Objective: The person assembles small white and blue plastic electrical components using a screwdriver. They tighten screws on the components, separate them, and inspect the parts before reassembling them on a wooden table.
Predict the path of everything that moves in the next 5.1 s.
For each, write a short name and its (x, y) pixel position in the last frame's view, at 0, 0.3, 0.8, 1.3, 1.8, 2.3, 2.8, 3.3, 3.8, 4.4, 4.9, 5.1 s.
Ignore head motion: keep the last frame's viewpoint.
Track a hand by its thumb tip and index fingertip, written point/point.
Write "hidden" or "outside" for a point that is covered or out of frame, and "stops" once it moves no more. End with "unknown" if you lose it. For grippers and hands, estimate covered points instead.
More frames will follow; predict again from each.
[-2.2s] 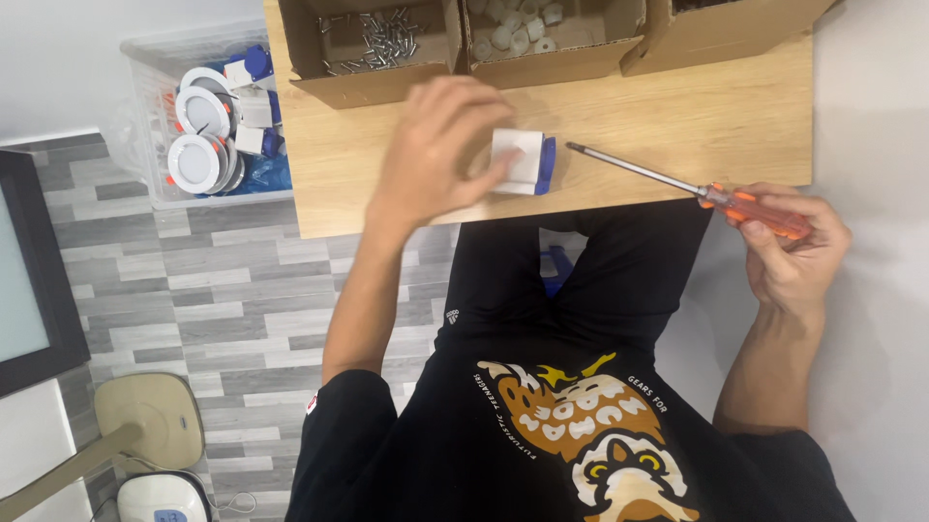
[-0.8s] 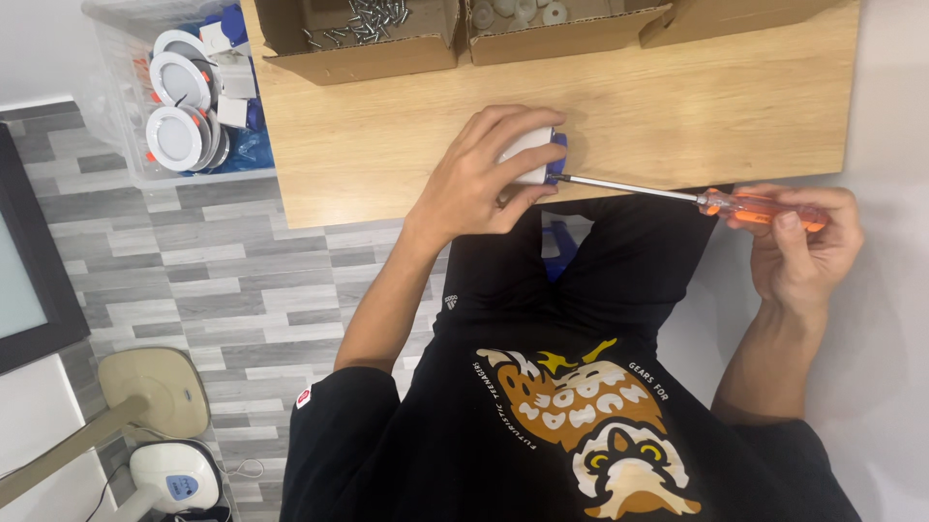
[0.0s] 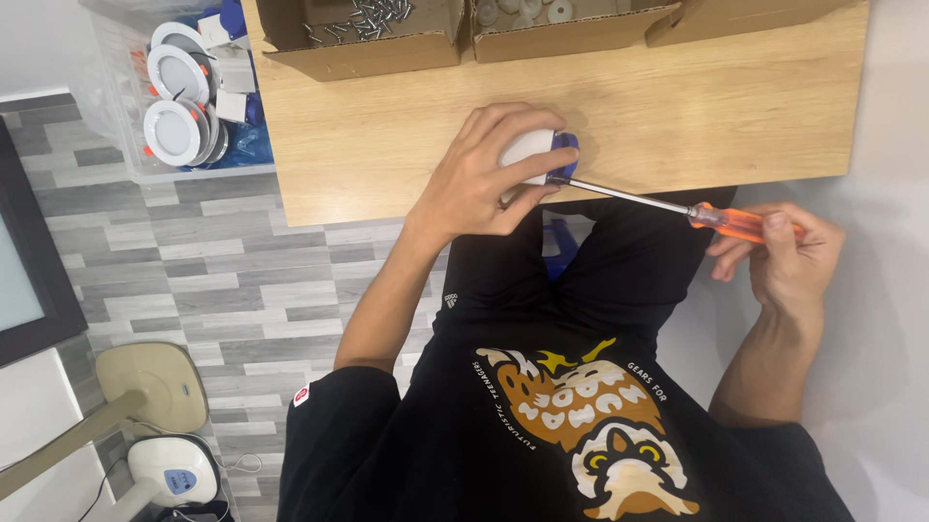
right hand: (769, 212)/(735, 221) (749, 222)/(733, 210) (746, 232)/(755, 202) (748, 234)/(764, 211) (748, 228)/(773, 207) (747, 225)/(769, 208) (751, 216)/(761, 203) (761, 204)/(749, 198) (759, 207)/(745, 199) (757, 202)/(741, 203) (756, 208)/(757, 191) (754, 199)/(748, 198)

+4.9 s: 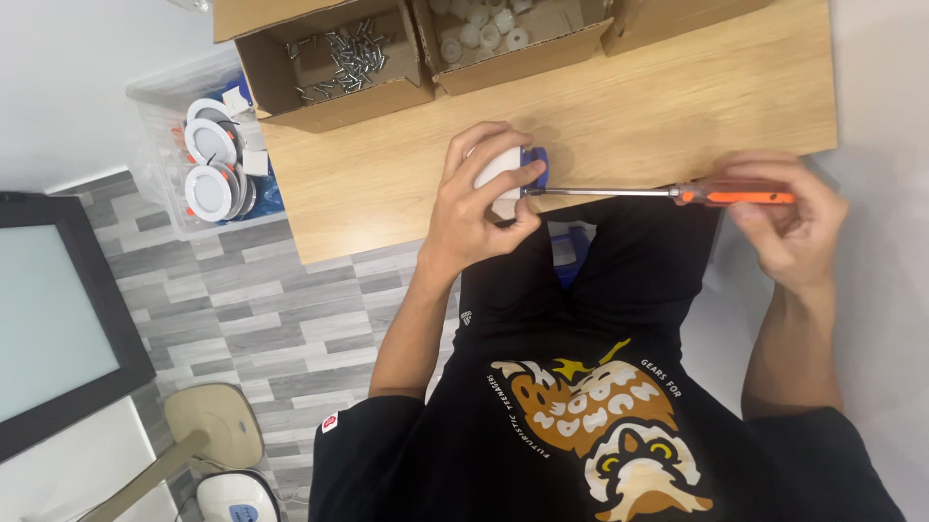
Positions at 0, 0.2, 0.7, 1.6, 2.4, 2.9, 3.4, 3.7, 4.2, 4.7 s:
orange-handled screwdriver: (671, 193) (669, 198) (675, 194) (681, 188) (689, 189) (703, 188) (706, 180) (710, 179) (695, 207) (681, 202)
left hand: (519, 191)/(539, 172) (520, 190)/(541, 171) (523, 190)/(542, 171) (522, 192)/(538, 174) (532, 191)/(541, 176) (532, 189)/(527, 183) (383, 74)/(367, 89) (531, 191)/(511, 143) (543, 209)/(521, 177) (540, 204)/(524, 181)
right hand: (734, 193)/(733, 176) (733, 184)/(729, 185) (752, 166)/(728, 177) (744, 194)/(755, 181) (749, 194)/(761, 185) (772, 208)/(780, 190) (772, 203)/(782, 192) (764, 219)/(785, 198) (773, 223)/(784, 204) (758, 214)/(763, 201)

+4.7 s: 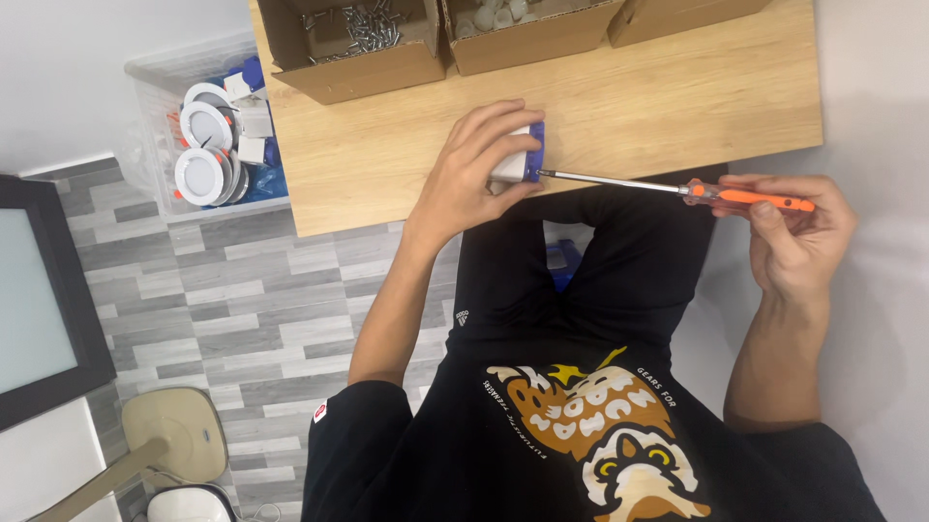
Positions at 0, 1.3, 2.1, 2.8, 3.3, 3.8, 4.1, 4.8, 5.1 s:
left hand: (548, 181)/(535, 153) (543, 182)/(537, 157) (544, 183)/(539, 158) (545, 181)/(543, 158) (544, 177)/(544, 158) (542, 176)/(543, 159) (531, 177)/(542, 159) stops
right hand: (757, 201)/(762, 190) (726, 210)/(728, 190) (727, 191)/(723, 187) (731, 190)/(721, 185) (711, 214)/(743, 189) (719, 200)/(726, 189) (707, 211)/(735, 194) (710, 210)/(731, 188) (709, 207)/(728, 179)

